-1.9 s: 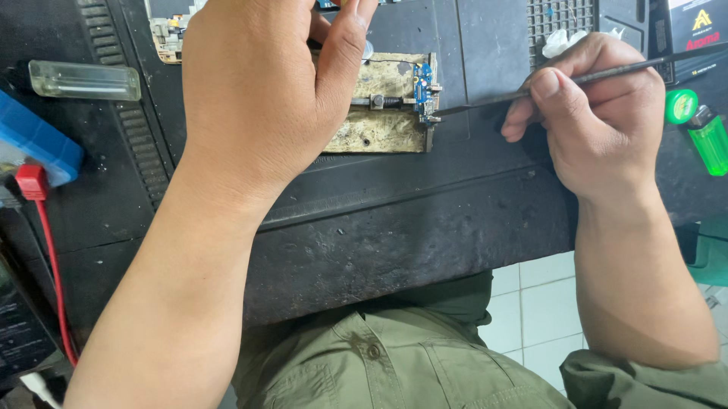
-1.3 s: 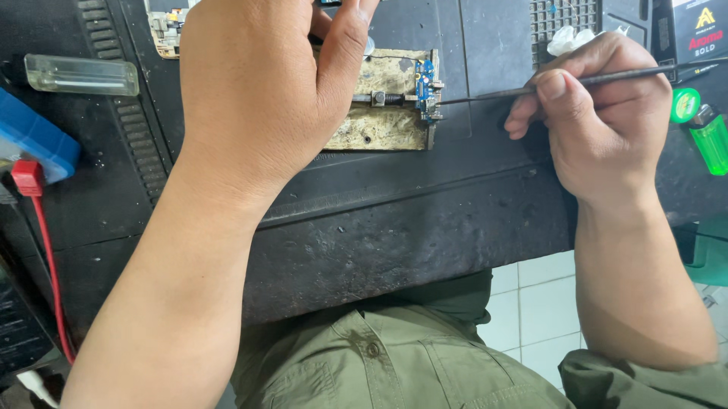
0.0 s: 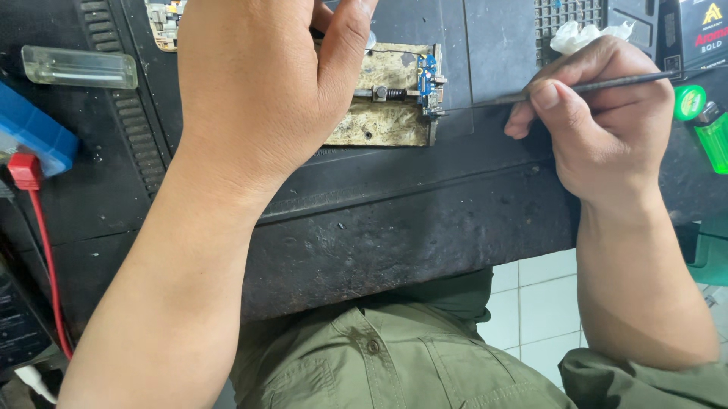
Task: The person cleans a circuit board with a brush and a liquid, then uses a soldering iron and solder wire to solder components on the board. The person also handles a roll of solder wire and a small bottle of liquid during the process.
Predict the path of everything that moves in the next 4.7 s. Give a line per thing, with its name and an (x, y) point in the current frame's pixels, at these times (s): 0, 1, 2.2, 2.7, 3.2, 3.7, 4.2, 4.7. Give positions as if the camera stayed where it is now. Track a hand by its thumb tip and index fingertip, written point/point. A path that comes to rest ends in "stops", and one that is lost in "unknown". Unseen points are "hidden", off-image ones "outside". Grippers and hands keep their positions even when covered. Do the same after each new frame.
thin metal spatula: (578, 89) (588, 83) (580, 89) (585, 93) (577, 103) (571, 108) (579, 102) (580, 97)
right hand: (539, 79)/(556, 92) (552, 79)/(559, 78) (534, 91)/(541, 89) (537, 95)/(554, 94) (532, 107)/(540, 101) (523, 112)/(533, 105) (532, 104)/(545, 103) (540, 99)/(555, 98)

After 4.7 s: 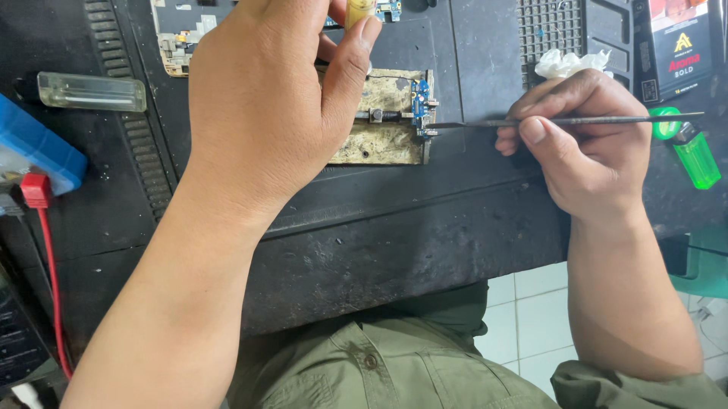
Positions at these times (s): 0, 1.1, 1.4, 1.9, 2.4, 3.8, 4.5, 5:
thin metal spatula: (564, 120) (562, 109) (561, 111) (562, 113) (559, 119) (555, 123) (605, 95) (609, 38)
small yellowish flux tube: (359, 11) (358, 16) (362, 16) (363, 15) (379, 8) outside outside (442, 43)
left hand: (362, 27)/(348, 18) (365, 29)/(354, 16) (361, 28)/(351, 23) (360, 27)/(351, 21) (362, 29)/(348, 24) (368, 25)/outside (372, 3)/outside (429, 65)/(397, 17)
right hand: (527, 121)/(542, 120) (526, 103)/(539, 111) (521, 106)/(538, 116) (520, 111)/(542, 114) (513, 123)/(528, 116) (510, 128)/(526, 126) (631, 84)/(589, 109) (590, 59)/outside

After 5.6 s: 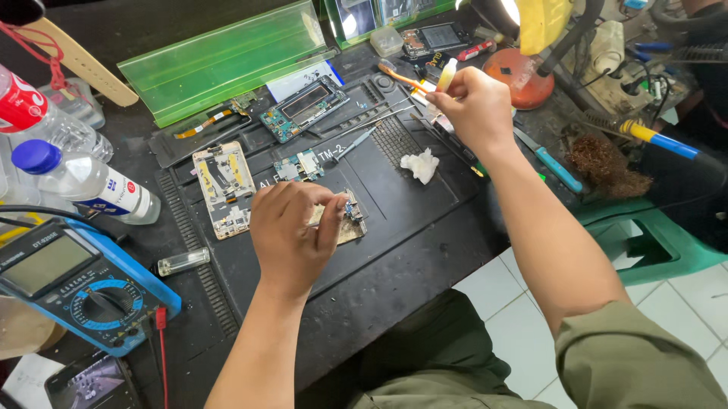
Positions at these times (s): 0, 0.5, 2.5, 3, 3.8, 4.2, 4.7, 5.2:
small yellowish flux tube: (446, 77) (436, 81) (438, 91) stops
blue and black soldering iron: hidden hidden (718, 237) (517, 251) (450, 232) stops
green lighter: (528, 176) (528, 176) (528, 176) (528, 176) (521, 162) (511, 167) (507, 150) (517, 130)
right hand: (429, 98)/(444, 97) (426, 98)/(443, 92) outside (508, 325)/(542, 294) (516, 167)/(515, 141) (493, 177)/(495, 157) (485, 160)/(493, 130) (511, 141)/(512, 131)

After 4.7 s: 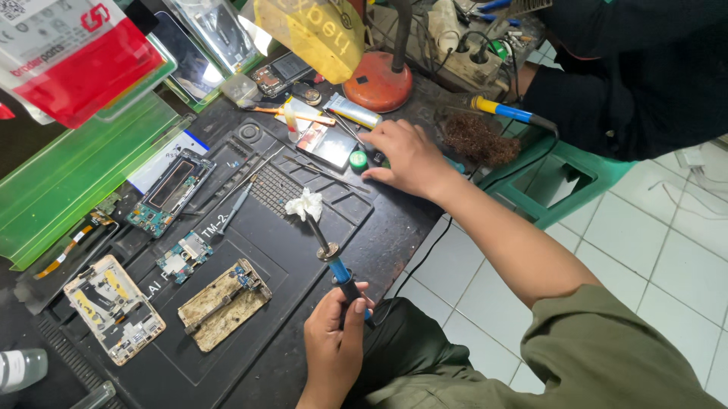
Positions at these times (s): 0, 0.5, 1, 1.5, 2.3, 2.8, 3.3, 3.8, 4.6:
blue and black soldering iron: (339, 272) (341, 270) (352, 268) (408, 249) (397, 258) (394, 257) (386, 260) (395, 264) (400, 261)
green lighter: (381, 160) (383, 139) (336, 136) stops
knife with teal handle: (453, 164) (453, 164) (426, 151) (476, 193) (447, 190) (442, 185) (437, 188) (441, 195) (442, 203)
left hand: (359, 298)/(370, 291) (361, 299)/(371, 291) (371, 301)/(376, 286) (406, 285)/(390, 313) (400, 296)/(382, 323) (401, 296)/(383, 300) (387, 297)/(378, 304) (399, 306)/(380, 310) (393, 299)/(391, 316)
right hand: (367, 174)/(365, 144) (386, 147)/(384, 137) (417, 148)/(426, 149) (466, 206)/(464, 194) (440, 211)/(450, 215) (439, 208)/(444, 209) (434, 210)/(438, 209) (441, 215)/(444, 215) (443, 220)/(444, 219)

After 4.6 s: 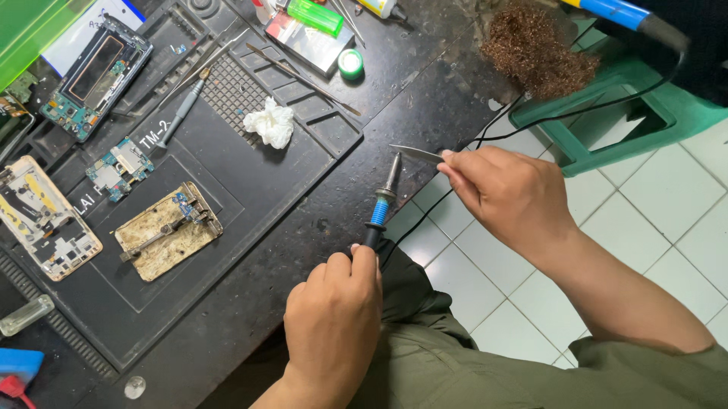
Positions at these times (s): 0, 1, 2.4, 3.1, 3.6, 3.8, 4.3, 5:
left hand: (363, 257)/(356, 277) (348, 260)/(340, 284) (363, 268)/(342, 266) (376, 258)/(356, 275) (383, 260)/(364, 281) (382, 262)/(364, 280) (354, 276)/(370, 288) (372, 269)/(357, 291)
right hand: (448, 164)/(450, 161) (449, 164)/(450, 165) (454, 168)/(459, 170) (463, 165)/(462, 167) (462, 167)/(463, 167) (461, 171)/(466, 174) (464, 175)/(467, 177) (459, 176)/(460, 175)

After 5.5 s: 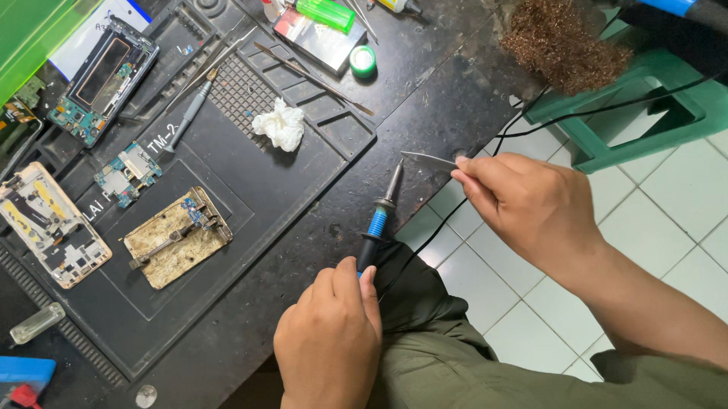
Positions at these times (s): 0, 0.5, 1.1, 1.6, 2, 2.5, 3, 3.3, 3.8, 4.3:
blue and black soldering iron: (377, 223) (367, 216) (369, 220) (364, 221) (360, 218) (358, 218) (373, 222) (378, 222) (390, 226) (376, 226)
left hand: (368, 272)/(350, 268) (361, 270)/(342, 264) (357, 270)/(340, 263) (342, 268)/(338, 260) (336, 259)/(344, 268) (335, 259)/(342, 263) (368, 272)/(347, 261) (376, 269)/(355, 262) (372, 272)/(366, 263) (365, 270)/(349, 255)

